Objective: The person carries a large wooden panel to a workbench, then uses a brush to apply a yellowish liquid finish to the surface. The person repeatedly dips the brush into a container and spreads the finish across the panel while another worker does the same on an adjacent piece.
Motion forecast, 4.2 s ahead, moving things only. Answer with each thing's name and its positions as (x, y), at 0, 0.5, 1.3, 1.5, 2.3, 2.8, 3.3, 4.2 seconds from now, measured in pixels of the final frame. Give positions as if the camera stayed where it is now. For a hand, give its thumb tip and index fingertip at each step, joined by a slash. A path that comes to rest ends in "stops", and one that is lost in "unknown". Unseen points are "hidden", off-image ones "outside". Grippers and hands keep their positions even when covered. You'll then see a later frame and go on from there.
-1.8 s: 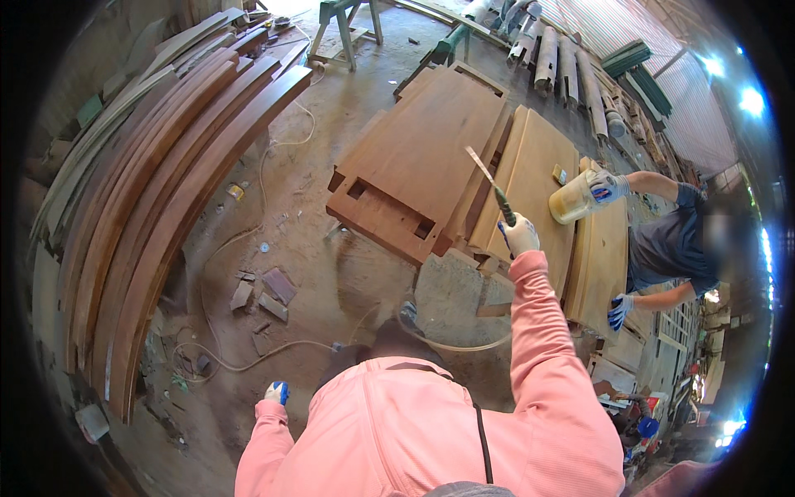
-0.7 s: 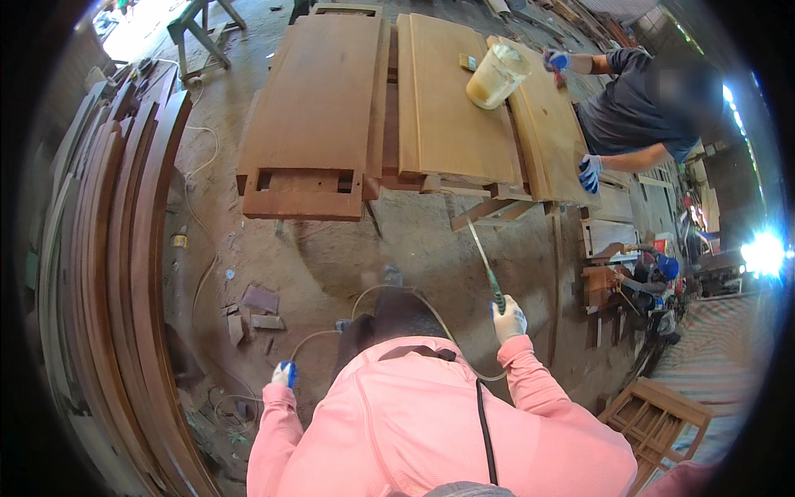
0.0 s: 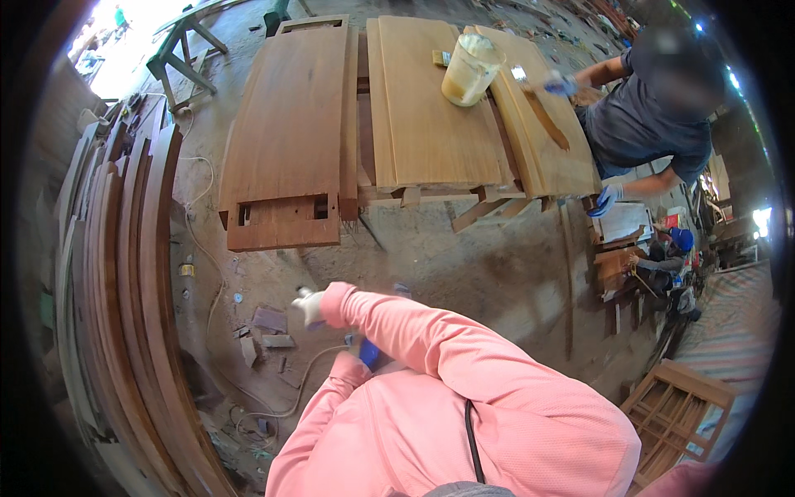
wooden-handled paintbrush: (442, 58) (442, 58) (442, 58) (442, 58) (442, 58) (497, 13) (505, 32) (492, 44)
left hand: (382, 339)/(386, 330) (230, 351)/(240, 348) (333, 270)/(337, 265) (400, 187)/(395, 176) (453, 147)/(438, 140) (440, 152)/(429, 146) (429, 165)/(425, 157) (476, 101)/(464, 101)
right hand: (316, 325)/(300, 310) (411, 313)/(404, 294) (491, 145)/(488, 139) (497, 117)/(496, 115) (459, 80)/(457, 73) (513, 45)/(509, 34) (527, 59)/(521, 58) (502, 45)/(502, 46)

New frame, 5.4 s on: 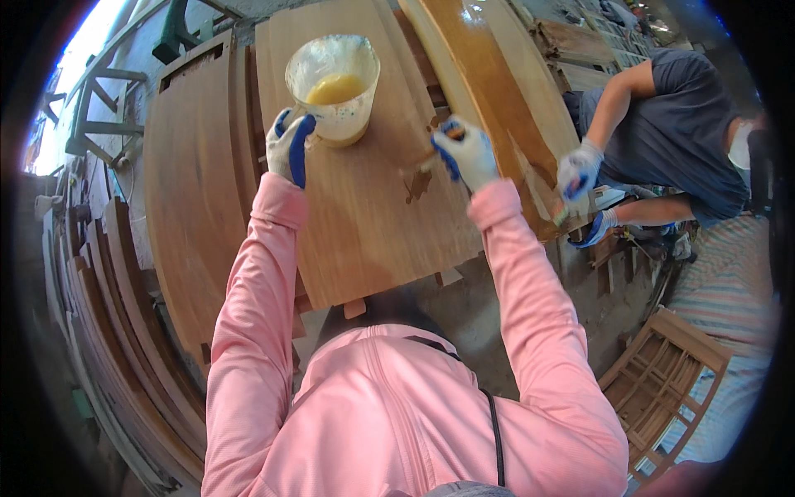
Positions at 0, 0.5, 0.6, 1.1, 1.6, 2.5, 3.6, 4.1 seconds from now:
wooden-handled paintbrush: (430, 152) (424, 142) (416, 123) (418, 185) (400, 264) (402, 297) (460, 241) (429, 207)
left hand: (306, 117)/(300, 107) (369, 263)/(340, 208) (371, 263)/(342, 207) (371, 259)/(344, 206) (361, 287)/(347, 233) (355, 286)/(345, 236) stops
right hand: (435, 141)/(442, 144) (428, 135)/(438, 132) (428, 130)/(435, 129) (427, 183)/(434, 181) (405, 245)/(419, 240) (433, 298)/(437, 302) (462, 240)/(471, 241) (436, 189)/(446, 182)

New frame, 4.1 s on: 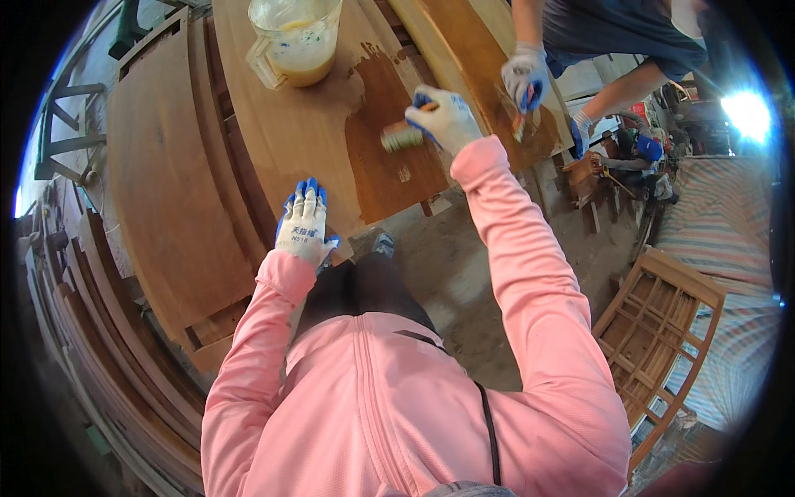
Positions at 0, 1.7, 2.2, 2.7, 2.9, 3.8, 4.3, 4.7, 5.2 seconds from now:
wooden-handled paintbrush: (409, 129) (459, 179) (445, 134) (422, 80) (439, 108) (402, 38) (405, 46) (456, 161) (463, 144)
left hand: (333, 239)/(319, 189) (314, 250)/(301, 197) (317, 249)/(302, 195) (318, 252)/(302, 198) stops
right hand: (413, 116)/(422, 111) (454, 152)/(455, 154) (446, 126)/(449, 128) (436, 62)/(430, 74) (443, 77)/(442, 90) (401, 52)/(397, 40) (404, 62)/(399, 53) (465, 161)/(462, 153) (483, 180)/(480, 167)

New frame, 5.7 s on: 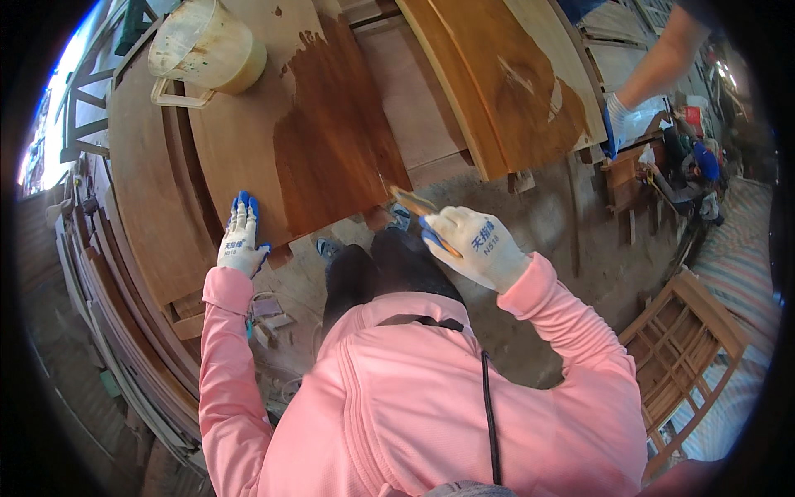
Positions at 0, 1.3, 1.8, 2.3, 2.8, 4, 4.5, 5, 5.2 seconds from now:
wooden-handled paintbrush: (420, 211) (414, 140) (412, 99) (430, 155) (371, 51) (417, 127) (393, 82) (343, 12) (370, 39)
left hand: (262, 250)/(250, 197) (339, 248)/(333, 213) (366, 239)/(365, 204) (347, 236)/(348, 202) (332, 239)/(330, 205) (254, 208)/(239, 177) (252, 212)/(236, 179) (258, 213)/(239, 181) (266, 211)/(247, 180)
right hand: (426, 236)/(425, 220) (408, 101)/(413, 116) (427, 92)/(426, 106) (437, 142)/(437, 152) (376, 32)/(377, 40) (434, 87)/(430, 99) (410, 62)/(405, 77) outside/(352, 8) (375, 7)/(378, 22)

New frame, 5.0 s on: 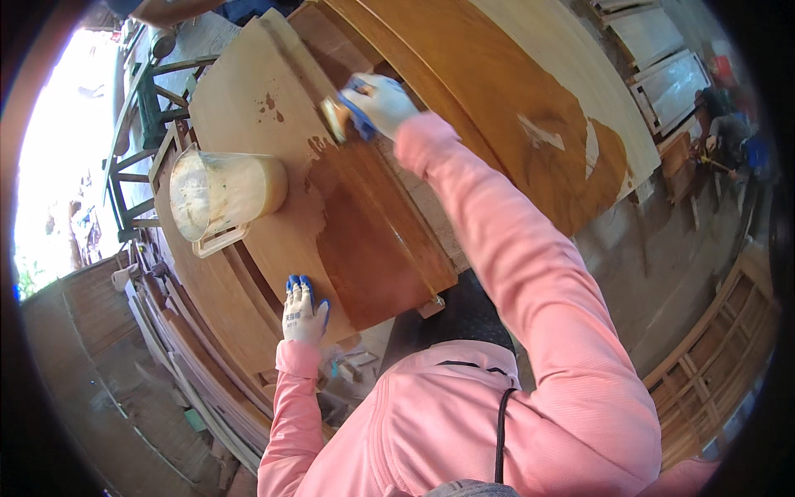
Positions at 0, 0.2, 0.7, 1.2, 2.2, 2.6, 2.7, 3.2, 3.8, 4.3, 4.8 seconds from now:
wooden-handled paintbrush: (342, 114) (376, 159) (323, 141) (266, 124) (276, 122) (341, 165) (358, 202) (284, 74) (265, 30) (360, 140) (279, 7)
left hand: (324, 304)/(301, 278) (332, 301)/(307, 276) (343, 293)/(318, 268) (344, 295)/(319, 268) (341, 296)/(319, 272) (341, 293)/(321, 270) (341, 293)/(321, 270) (339, 297)/(319, 274) (333, 306)/(316, 282) (332, 307)/(314, 280) (336, 314)/(315, 290)
right hand: (340, 96)/(350, 105) (367, 120)/(377, 133) (189, 188)/(196, 174) (278, 68)/(287, 78) (289, 125)/(288, 116) (366, 185)/(349, 170) (376, 204)/(365, 190) (294, 75)/(289, 68) (262, 44)/(270, 40) (365, 112)/(372, 123) outside

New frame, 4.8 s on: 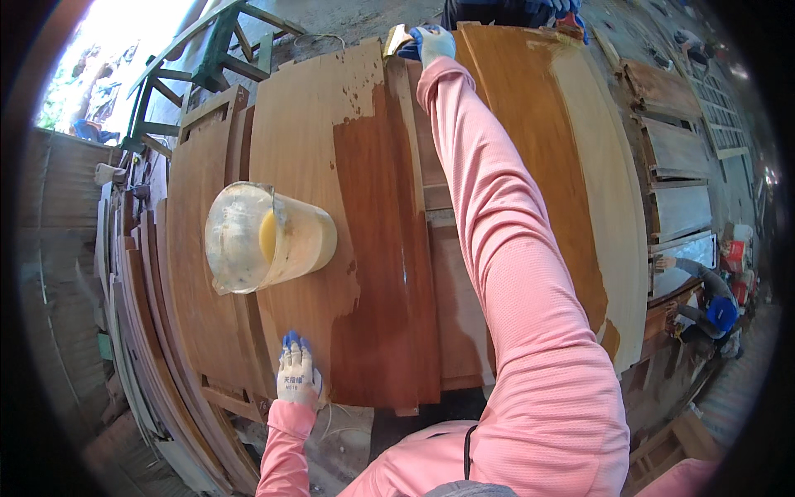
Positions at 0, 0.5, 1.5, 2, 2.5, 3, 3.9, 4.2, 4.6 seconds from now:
wooden-handled paintbrush: (404, 41) (403, 43) (408, 68) (434, 184) (417, 84) (409, 81) (436, 227) (432, 190) (438, 199)
right hand: (415, 31)/(416, 32) (426, 37)/(424, 39) (426, 44)/(427, 51) (464, 168)/(460, 174) (447, 70)/(445, 77) (415, 99)/(416, 90) (448, 219)/(449, 213) (440, 201)/(442, 198) (447, 194)/(444, 203)

